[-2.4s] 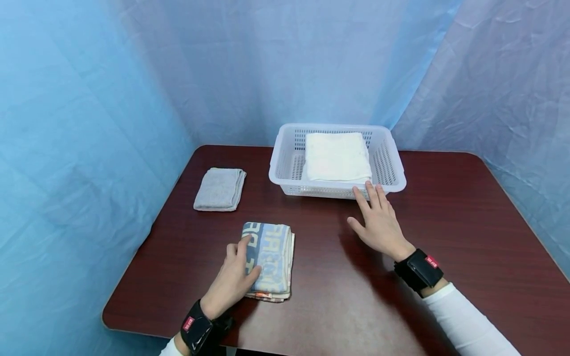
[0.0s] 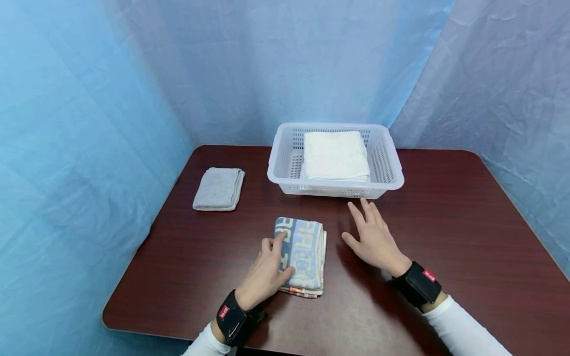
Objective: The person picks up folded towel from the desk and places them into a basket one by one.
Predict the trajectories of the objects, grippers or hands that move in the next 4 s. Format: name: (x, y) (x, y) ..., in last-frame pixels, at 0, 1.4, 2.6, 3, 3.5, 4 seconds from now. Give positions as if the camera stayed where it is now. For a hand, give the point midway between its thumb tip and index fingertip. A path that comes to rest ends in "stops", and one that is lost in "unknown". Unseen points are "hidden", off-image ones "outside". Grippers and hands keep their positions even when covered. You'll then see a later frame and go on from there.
blue patterned folded towel: (299, 256) (306, 257) (307, 259) (306, 256) (309, 255) (313, 227)
left hand: (291, 248) (298, 249) (295, 246) (294, 246) (295, 246) (299, 221)
right hand: (349, 218) (328, 243) (324, 254) (319, 248) (323, 245) (332, 219)

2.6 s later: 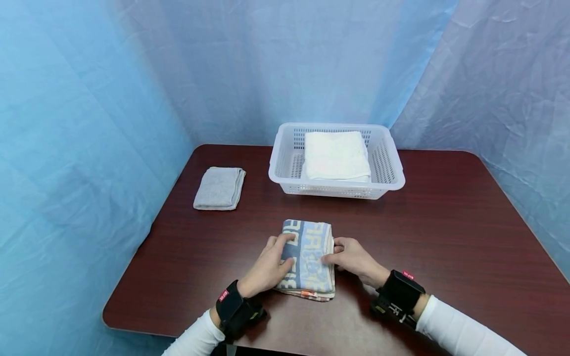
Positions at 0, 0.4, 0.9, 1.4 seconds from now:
blue patterned folded towel: (307, 259) (307, 256) (309, 254) (314, 227)
left hand: (296, 246) (294, 246) (296, 245) (300, 221)
right hand: (325, 253) (320, 248) (324, 245) (333, 219)

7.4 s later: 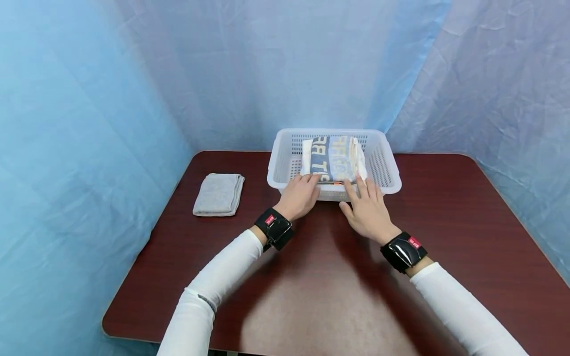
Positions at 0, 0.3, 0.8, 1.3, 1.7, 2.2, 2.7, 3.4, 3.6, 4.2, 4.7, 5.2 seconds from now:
left hand: (322, 181) (319, 188) (301, 191) (285, 190) (270, 187) (253, 182) (232, 177) (217, 182) (214, 183) (213, 188) stops

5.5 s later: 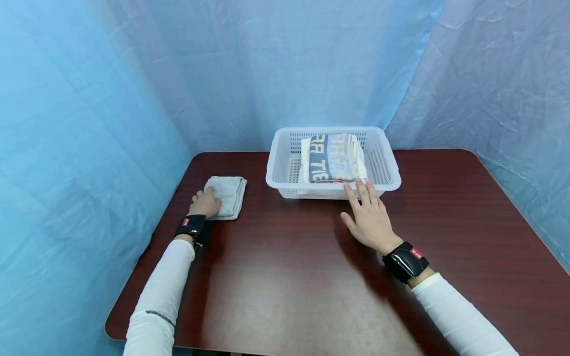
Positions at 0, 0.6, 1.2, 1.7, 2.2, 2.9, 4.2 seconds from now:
gray folded towel: (224, 198) (226, 200) (229, 202) (232, 205) (235, 208) (239, 212) (246, 217)
left hand: (216, 193) (219, 194) (221, 196) (225, 199) (227, 201) (231, 205) (238, 210)

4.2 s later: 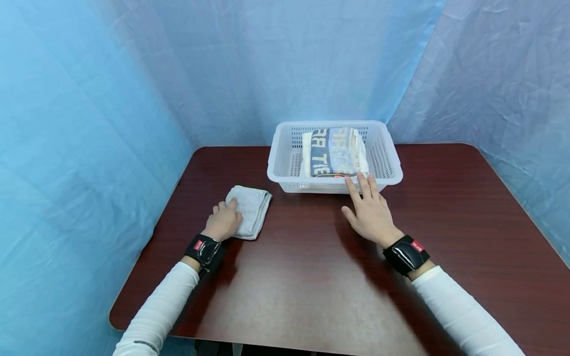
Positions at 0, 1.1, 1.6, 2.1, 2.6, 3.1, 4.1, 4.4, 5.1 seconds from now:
gray folded towel: (247, 212) (256, 216) (262, 220) (268, 222) (276, 226) (279, 226) (286, 228) (289, 230) (295, 234)
left hand: (239, 205) (248, 209) (254, 213) (260, 215) (267, 219) (272, 219) (278, 221) (281, 222) (285, 226)

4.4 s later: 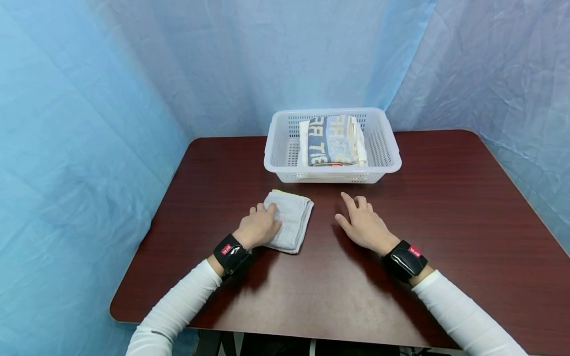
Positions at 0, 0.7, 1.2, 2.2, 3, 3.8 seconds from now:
gray folded towel: (287, 222) (293, 225) (297, 227) (302, 230) stops
left hand: (279, 213) (283, 217) (284, 214) (289, 217) (295, 223) (296, 222)
right hand: (341, 204) (338, 208) (332, 212) (327, 216) stops

